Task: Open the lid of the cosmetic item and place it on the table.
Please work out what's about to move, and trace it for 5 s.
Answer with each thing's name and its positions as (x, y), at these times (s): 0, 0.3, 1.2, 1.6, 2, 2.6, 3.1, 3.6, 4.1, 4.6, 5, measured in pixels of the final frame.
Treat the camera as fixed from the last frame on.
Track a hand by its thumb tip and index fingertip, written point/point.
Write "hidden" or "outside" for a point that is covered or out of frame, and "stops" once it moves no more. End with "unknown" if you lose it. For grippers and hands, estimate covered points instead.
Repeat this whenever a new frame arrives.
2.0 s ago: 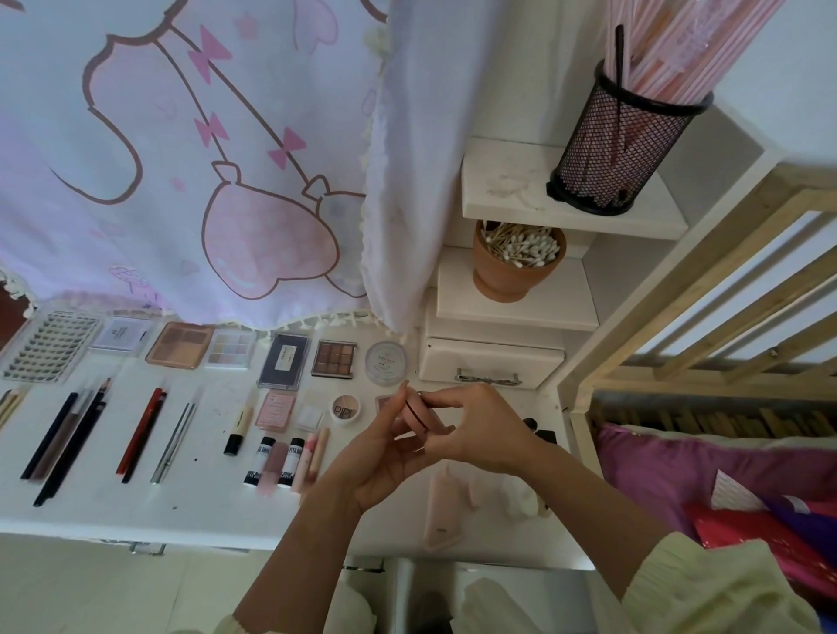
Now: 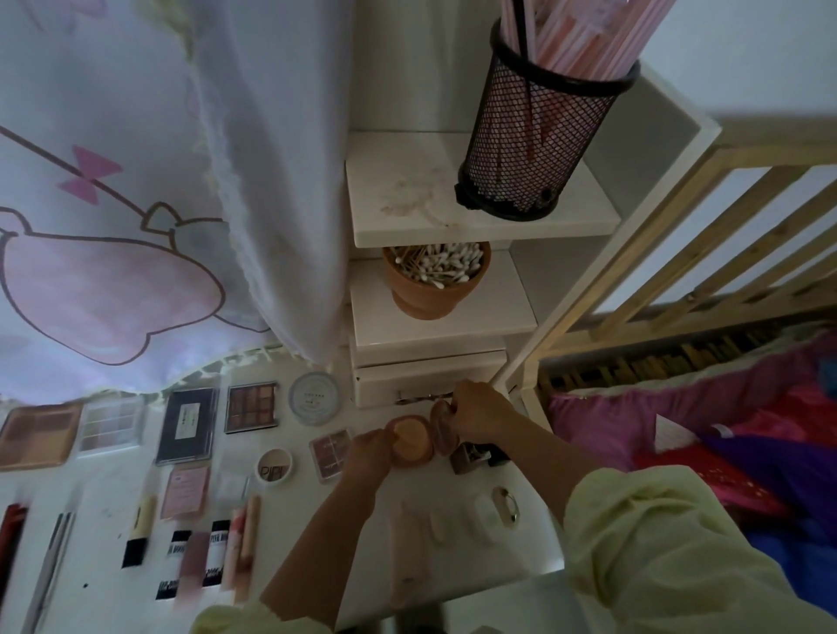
round pink powder compact: (421, 435) (416, 440) (405, 461) stops
small clear four-shade eyeshadow palette: (332, 452) (332, 452) (332, 452) (328, 458) (333, 459) (337, 463) (348, 477) (334, 489) (336, 484) (335, 474) (338, 465)
left hand: (395, 437)/(398, 439) (384, 444)/(392, 453) (311, 465)/(323, 455) (315, 493)/(321, 481) (324, 475)/(318, 468) (314, 469)/(328, 467) (319, 468)/(352, 468) (320, 506)/(368, 479) (303, 451)/(374, 475) (317, 446)/(350, 439) (323, 450)/(351, 436)
right hand: (442, 405)/(460, 413) (436, 409)/(452, 424) (368, 437)/(368, 427) (346, 462)/(333, 433) (341, 488)/(337, 424) (350, 478)/(348, 454) (356, 481)/(358, 456) (344, 495)/(324, 443) (353, 527)/(310, 444) (337, 475)/(327, 462) (336, 482)/(319, 470)

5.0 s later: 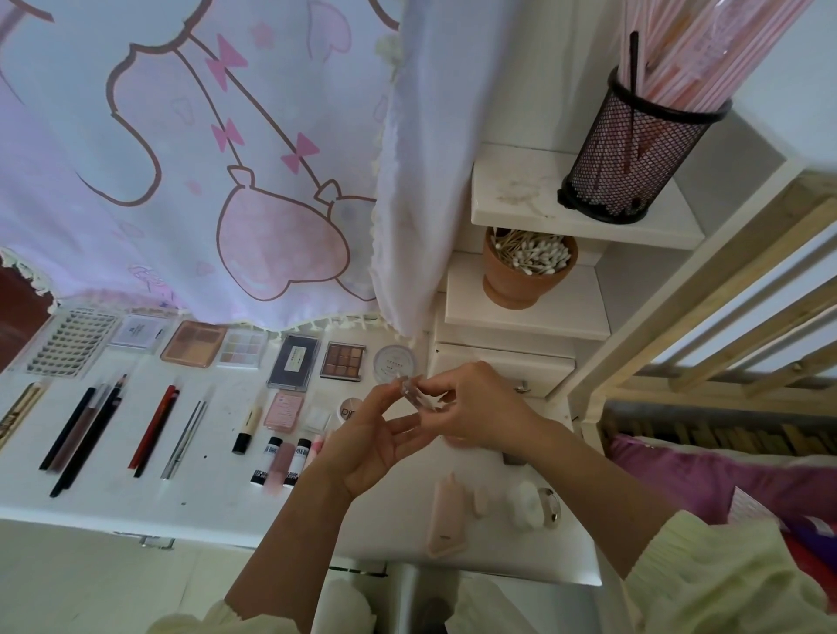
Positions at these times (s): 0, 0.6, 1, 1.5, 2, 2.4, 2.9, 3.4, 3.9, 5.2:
small clear four-shade eyeshadow palette: (418, 395) (417, 402) (418, 404) (416, 405) (411, 404) (402, 403) (412, 407) (405, 420) (404, 418) hidden
left hand: (409, 381)/(430, 382) (409, 388)/(428, 385) (408, 389)/(426, 385) (404, 382)/(424, 382) (399, 386)/(422, 388) (396, 375)/(421, 392) (405, 389)/(404, 402) (413, 403)/(411, 426) (404, 414)/(413, 427) (337, 413)/(346, 395)
right hand: (413, 408)/(401, 398) (415, 421)/(413, 422) (416, 424)/(408, 410) (411, 425)/(409, 419) (406, 422)/(393, 407) (434, 371)/(427, 371) (454, 388)/(451, 397) (443, 414)/(437, 423) (441, 410)/(447, 413) (348, 427)/(360, 400)

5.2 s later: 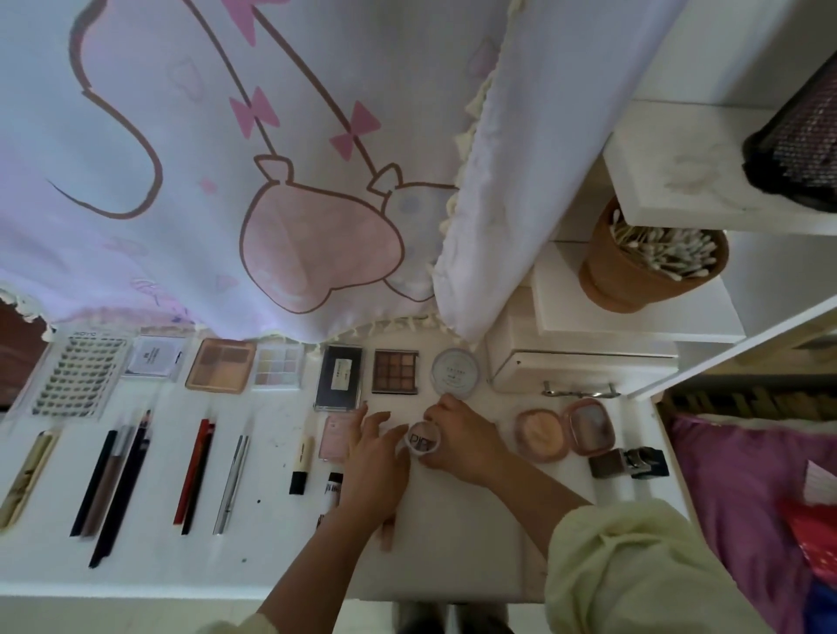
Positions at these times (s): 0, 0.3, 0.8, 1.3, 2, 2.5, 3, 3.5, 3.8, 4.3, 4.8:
round white concealer pot: (422, 439) (442, 446) (485, 495) (499, 514) (501, 513) (497, 506) (462, 515) (473, 539) (492, 549) (497, 539) (502, 539)
round concealer lid with black lettering: (422, 438) (444, 445) (494, 493) (510, 513) (513, 512) (509, 506) (538, 485) (508, 495) (492, 493) (486, 491) (485, 497)
left hand: (403, 440)/(407, 415) (422, 437)/(433, 422) (468, 473)/(502, 480) (484, 488)/(509, 498) (489, 487)/(516, 500) (482, 488)/(506, 496) (454, 501)/(468, 500) (467, 511)/(472, 526) (488, 514)/(492, 527) (480, 526)/(494, 522) (465, 522)/(467, 510)
right hand: (416, 455)/(424, 420) (431, 470)/(443, 424) (485, 525)/(479, 457) (495, 547)/(484, 474) (500, 548)/(494, 474) (493, 543)/(496, 474) (531, 491)/(517, 477) (512, 485)/(518, 501) (504, 481)/(499, 469) (503, 484)/(500, 471) (504, 472)/(497, 455)

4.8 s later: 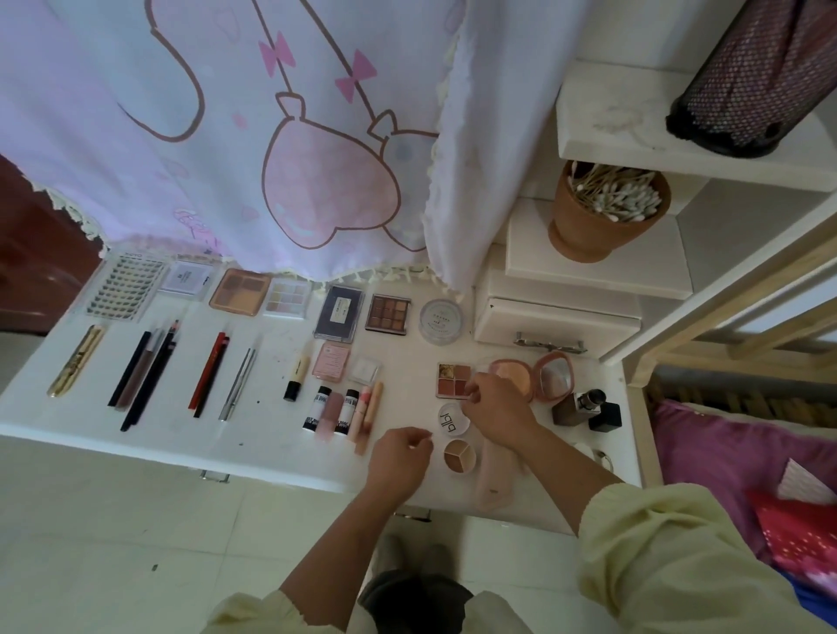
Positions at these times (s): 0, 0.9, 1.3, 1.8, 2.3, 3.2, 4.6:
slim peach lip gloss tube: (366, 426) (317, 405) (330, 410) (320, 390) (326, 364) (280, 372) (295, 342)
peach lip gloss cap with applicator wand: (377, 390) (372, 388) (389, 386) (407, 373) (352, 345) (347, 342) (398, 333)
left hand: (426, 435)/(431, 429) (366, 444)/(352, 459) (374, 442)/(371, 458) (366, 392)/(378, 406) (337, 340)/(346, 336) (338, 331)/(360, 330) (368, 347)/(376, 366)
right hand: (468, 400)/(465, 389) (364, 412)/(370, 427) (379, 414)/(384, 426) (419, 363)/(414, 362) (403, 371)/(393, 369) (371, 336)/(386, 354) (382, 310)/(397, 326)

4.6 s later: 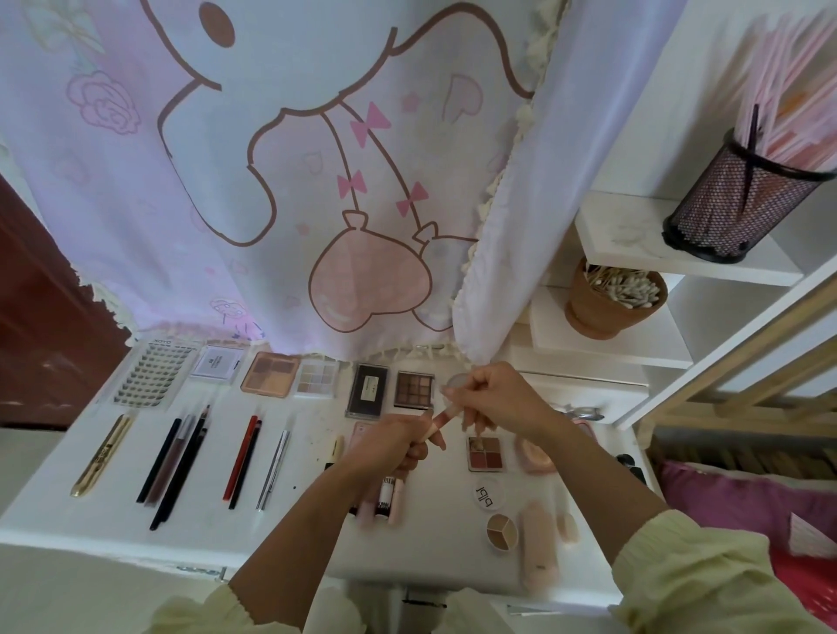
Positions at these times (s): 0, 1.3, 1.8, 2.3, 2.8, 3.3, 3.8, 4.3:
slim peach lip gloss tube: (433, 425) (428, 423) (418, 428) (403, 402) (411, 428) (425, 452) (433, 423) (437, 423)
peach lip gloss cap with applicator wand: (454, 409) (459, 399) (459, 398) (468, 367) (486, 387) (463, 458) (454, 426) (452, 425)
left hand: (428, 424)/(440, 443) (423, 416)/(439, 446) (417, 415)/(429, 448) (405, 393)/(419, 414) (422, 418)/(426, 434) (434, 455)/(425, 439) (437, 424)/(433, 410) (439, 422)/(433, 409)
right hand: (441, 389)/(451, 403) (455, 378)/(458, 399) (468, 382)/(472, 388) (488, 380)/(473, 384) (480, 412)/(464, 417) (460, 458)/(463, 458) (449, 425)/(449, 426) (450, 424)/(449, 422)

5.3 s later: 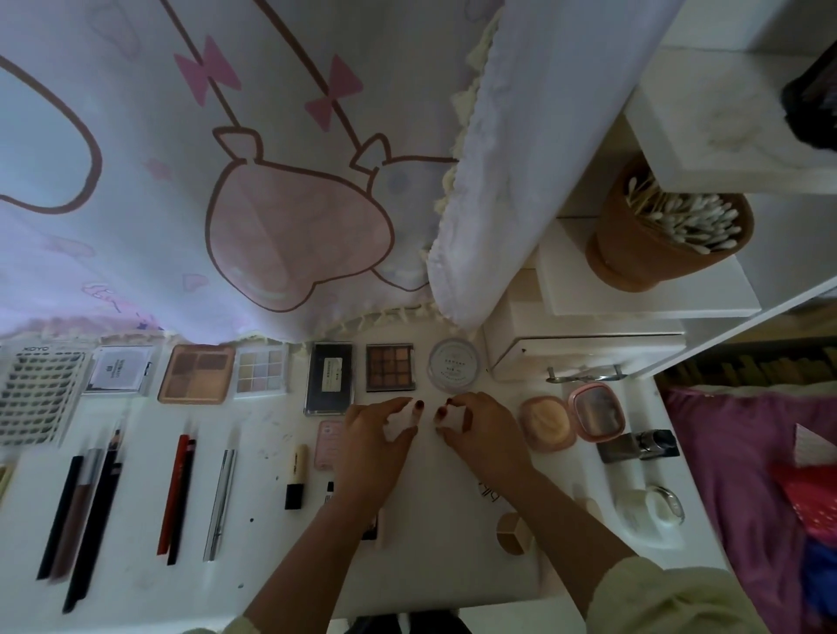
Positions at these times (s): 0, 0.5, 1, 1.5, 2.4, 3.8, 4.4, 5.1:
pale pink patterned lip tube: (385, 499) (385, 499) (392, 498) (391, 507) (406, 479) (415, 480) (424, 468) (429, 466)
left hand: (414, 416)/(402, 387) (378, 516)/(365, 498) (401, 579)/(383, 550) (394, 514)/(380, 512) (374, 473)/(403, 497) (408, 461)/(452, 493) (418, 457)/(410, 517) (428, 462)/(404, 521)
right hand: (439, 421)/(450, 395) (404, 487)/(414, 488) (381, 487)/(402, 490) (389, 490)/(401, 506) (422, 456)/(420, 472) (419, 450)/(414, 472) (423, 436)/(423, 475) (431, 440)/(428, 472)

